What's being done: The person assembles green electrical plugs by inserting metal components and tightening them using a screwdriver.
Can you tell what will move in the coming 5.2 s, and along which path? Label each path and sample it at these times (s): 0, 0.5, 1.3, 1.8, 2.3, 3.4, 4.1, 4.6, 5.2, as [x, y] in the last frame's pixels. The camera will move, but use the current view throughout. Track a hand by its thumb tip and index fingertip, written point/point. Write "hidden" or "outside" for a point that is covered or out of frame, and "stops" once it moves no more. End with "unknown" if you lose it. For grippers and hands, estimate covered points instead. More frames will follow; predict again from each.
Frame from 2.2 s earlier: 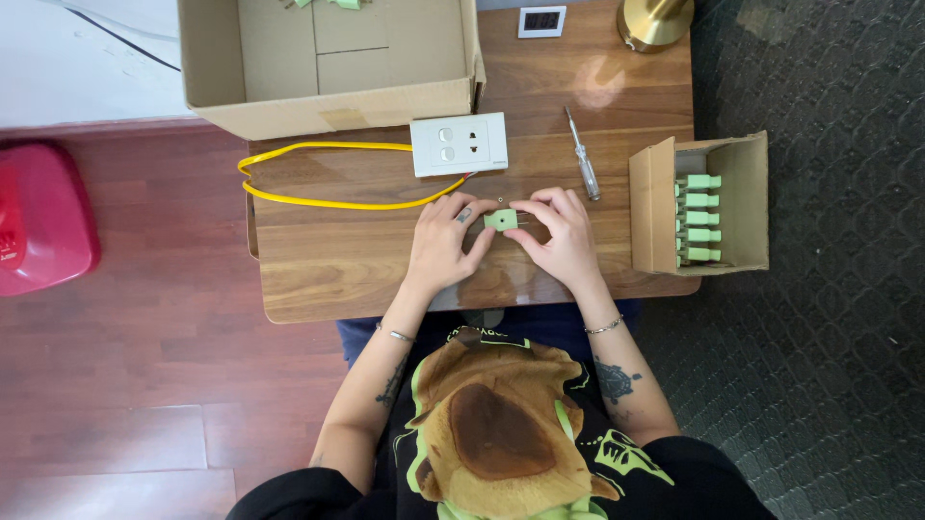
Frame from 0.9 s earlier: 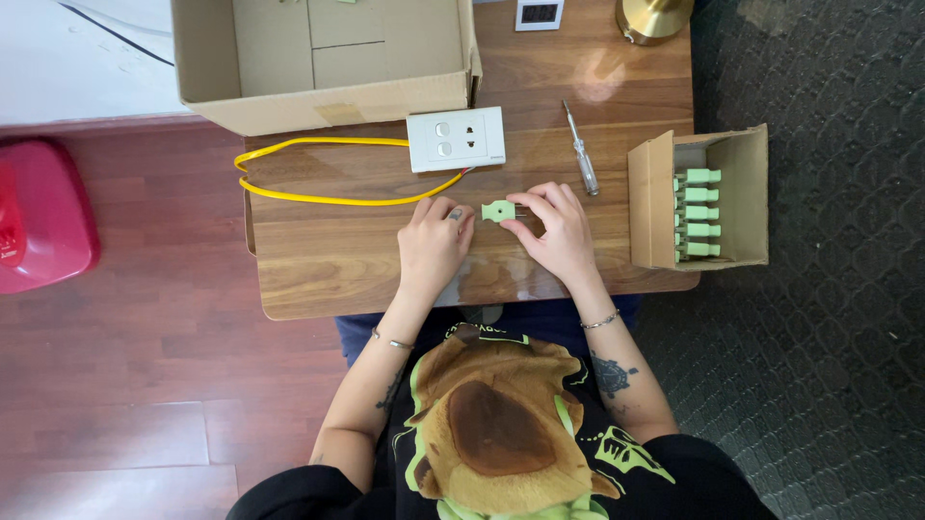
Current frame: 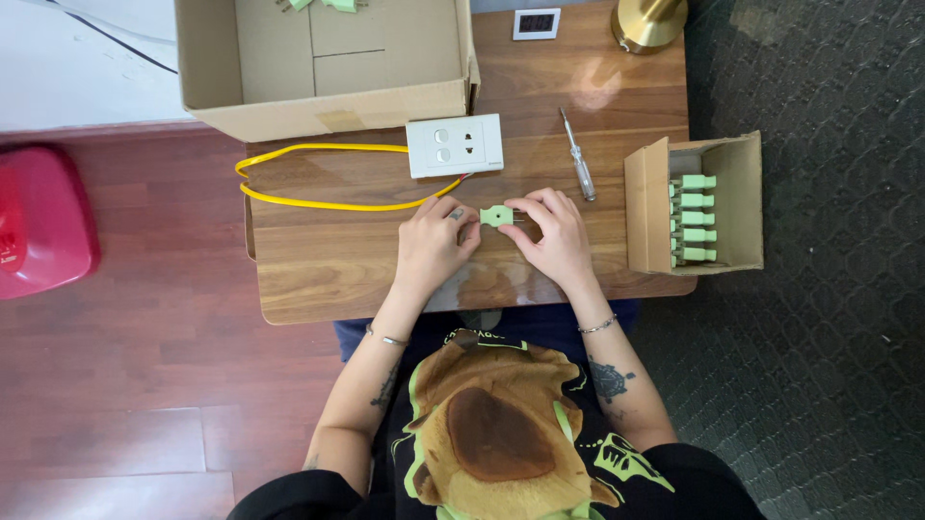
green electrical plug: [497, 215] [502, 219] [499, 216] [498, 217] [500, 223] [486, 191] [490, 192] [494, 195] [498, 193]
left hand: [475, 226]/[472, 223] [494, 223]/[492, 218] [490, 230]/[494, 223] [487, 232]/[493, 224] [484, 235]/[492, 224] [482, 207]/[483, 194] [485, 212]/[486, 193] [493, 216]/[495, 196] [491, 209]/[498, 195]
right hand: [503, 226]/[506, 205] [500, 228]/[504, 208] [500, 227]/[502, 207] [500, 229]/[503, 207] [497, 235]/[504, 210] [520, 209]/[524, 204] [505, 201]/[510, 203] [500, 201]/[508, 203] [530, 185]/[533, 185]

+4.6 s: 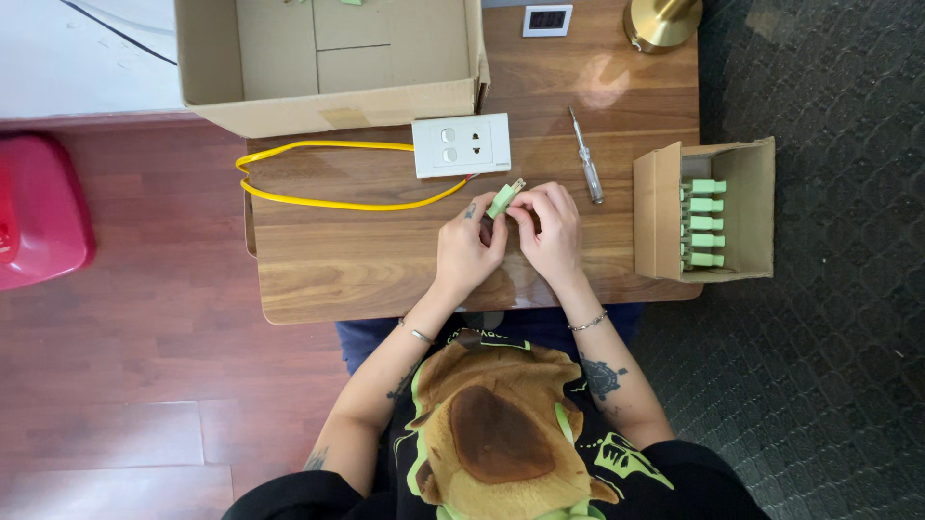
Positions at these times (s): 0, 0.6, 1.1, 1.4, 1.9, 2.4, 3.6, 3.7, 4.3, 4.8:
green electrical plug: [502, 199] [505, 196] [502, 197] [493, 192] [491, 192] [492, 193] [493, 197] [491, 195] [484, 193] [482, 189]
clear-handled screwdriver: [585, 157] [585, 157] [588, 160] [572, 195] [541, 227] [539, 228] [533, 228] [533, 228] [529, 226] [529, 220]
left hand: [500, 220]/[502, 200] [498, 213]/[505, 199] [497, 213]/[503, 201] [490, 210]/[495, 196] [488, 210]/[490, 198] [489, 211]/[490, 199] [488, 212]/[491, 202] [487, 212]/[491, 201] [483, 211]/[480, 196] [481, 208]/[477, 194]
right hand: [508, 205]/[516, 207] [539, 190]/[542, 190] [588, 183]/[596, 169] [581, 211]/[580, 197] [553, 236]/[553, 230] [546, 234]/[550, 229] [536, 232]/[541, 224] [535, 229]/[539, 218] [542, 231]/[541, 208] [550, 229]/[547, 207]

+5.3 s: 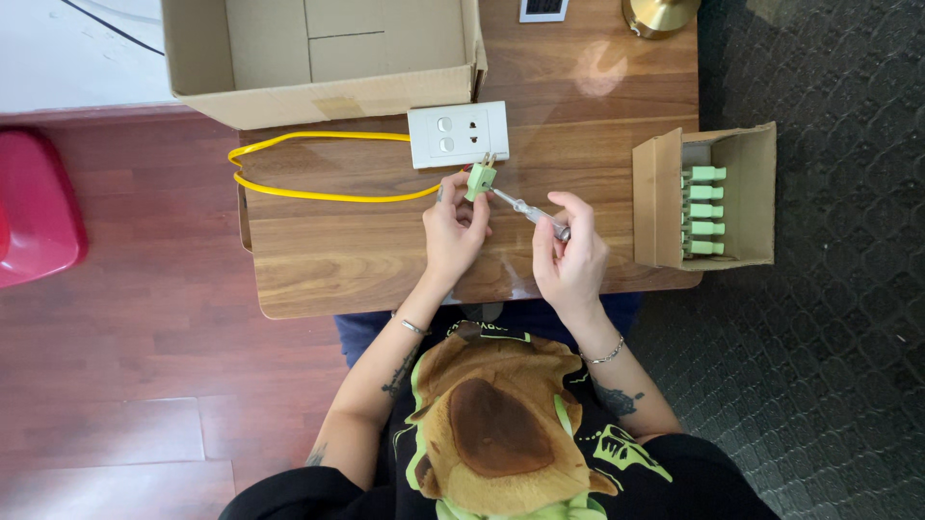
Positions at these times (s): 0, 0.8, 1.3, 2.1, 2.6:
right hand: [546, 221]/[550, 198] [544, 214]/[543, 195] [537, 214]/[542, 189] [535, 215]/[536, 207] [531, 211]/[545, 218]

